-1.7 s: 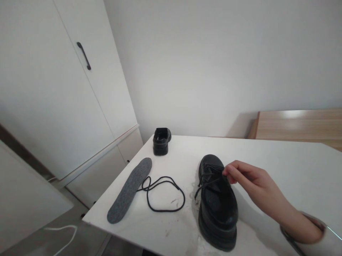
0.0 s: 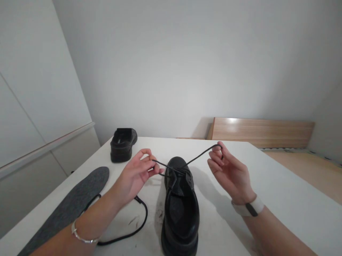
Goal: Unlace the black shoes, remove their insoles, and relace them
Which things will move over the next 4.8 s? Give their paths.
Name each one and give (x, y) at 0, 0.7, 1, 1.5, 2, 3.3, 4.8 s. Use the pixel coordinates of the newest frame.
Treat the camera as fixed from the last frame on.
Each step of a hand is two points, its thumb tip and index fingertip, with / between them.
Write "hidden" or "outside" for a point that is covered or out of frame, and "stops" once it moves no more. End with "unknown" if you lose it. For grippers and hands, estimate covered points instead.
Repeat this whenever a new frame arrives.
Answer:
left hand: (155, 163)/(152, 155) (162, 165)/(165, 165) (168, 173)/(170, 171) (172, 172)/(171, 171) (168, 172)/(164, 167) (159, 167)/(157, 169) (171, 167)/(172, 168)
right hand: (221, 150)/(218, 148) (186, 172)/(189, 174) (187, 169)/(189, 173) (189, 174)/(187, 168) (192, 168)/(191, 165) (205, 162)/(201, 155) (187, 166)/(185, 171)

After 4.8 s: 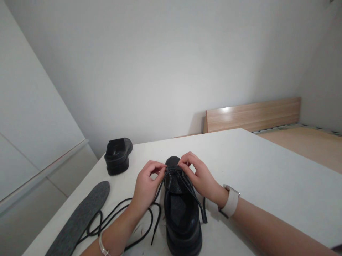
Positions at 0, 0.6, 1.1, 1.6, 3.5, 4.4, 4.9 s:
black leather shoe: (181, 206) (181, 206) (181, 206) (181, 206) (176, 232) (160, 231) (180, 213)
black shoelace: (173, 169) (173, 164) (173, 159) (191, 170) (43, 218) stops
gray felt insole: (180, 209) (180, 209) (180, 209) (180, 209) hidden (175, 206) (152, 190)
left hand: (166, 167)/(167, 168) (153, 168)/(153, 169) (143, 165)/(143, 164) (136, 162)/(137, 158) (162, 187)/(173, 184) (162, 220)/(156, 196) (121, 184)/(122, 182)
right hand: (180, 163)/(180, 169) (190, 158)/(199, 163) (208, 142)/(211, 144) (229, 127)/(222, 128) (178, 204)/(176, 207) (163, 138)/(169, 145) (181, 182)/(181, 176)

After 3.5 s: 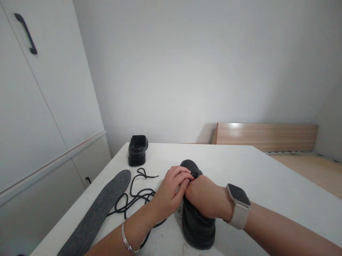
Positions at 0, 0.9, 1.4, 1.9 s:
black leather shoe: (197, 219) (195, 209) (198, 207) (196, 182)
gray felt insole: hidden (199, 197) (183, 180) (150, 187)
left hand: (188, 181)/(196, 181) (193, 203)/(194, 182) (166, 169)/(169, 167) (138, 199)/(155, 196)
right hand: (196, 199)/(193, 202) (205, 140)/(208, 146) (200, 181)/(199, 176) (197, 155)/(192, 158)

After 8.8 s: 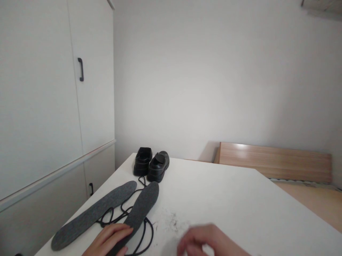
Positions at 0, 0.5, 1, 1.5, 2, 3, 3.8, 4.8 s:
black leather shoe: (159, 166) (158, 167) (180, 210) (182, 213) (186, 229) outside outside outside
gray felt insole: hidden (131, 205) (173, 205) (235, 204) (222, 245) outside hidden hidden

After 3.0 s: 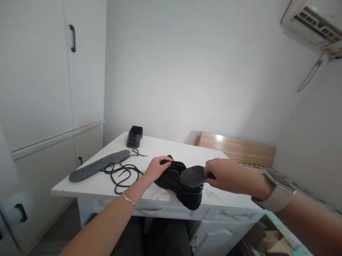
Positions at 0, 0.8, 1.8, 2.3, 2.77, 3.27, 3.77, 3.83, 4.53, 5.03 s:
black leather shoe: (178, 182) (175, 186) (177, 183) (176, 185) (168, 187) stops
black shoelace: (129, 162) (129, 162) (129, 162) (129, 162) (129, 162) (133, 163) (141, 155) (152, 151) (175, 133) (167, 160)
left hand: (170, 162)/(173, 161) (165, 177)/(171, 160) (164, 176)/(171, 160) (165, 172)/(173, 160) (169, 155)/(173, 161) (149, 153)/(147, 152) (159, 124)/(159, 123) (167, 116)/(167, 115) (85, 102)/(81, 100) (105, 121)/(106, 124)
right hand: (211, 178)/(210, 182) (174, 177)/(172, 179) (184, 182)/(179, 180) (179, 188)/(168, 177) unknown

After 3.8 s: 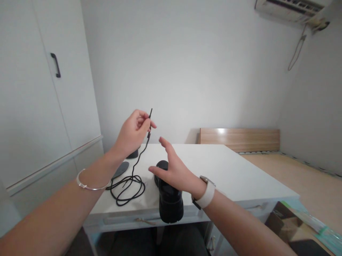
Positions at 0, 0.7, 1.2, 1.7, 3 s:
black shoelace: (137, 161) (159, 137) (160, 166) (162, 165) (163, 166)
left hand: (149, 122)/(149, 121) (70, 124)/(65, 123) (94, 138)/(95, 141) (153, 168)/(154, 169) (155, 169)/(161, 166)
right hand: (149, 170)/(157, 140) (254, 145)/(257, 142) (223, 153)/(220, 148) (178, 164)/(178, 163) (179, 167)/(175, 171)

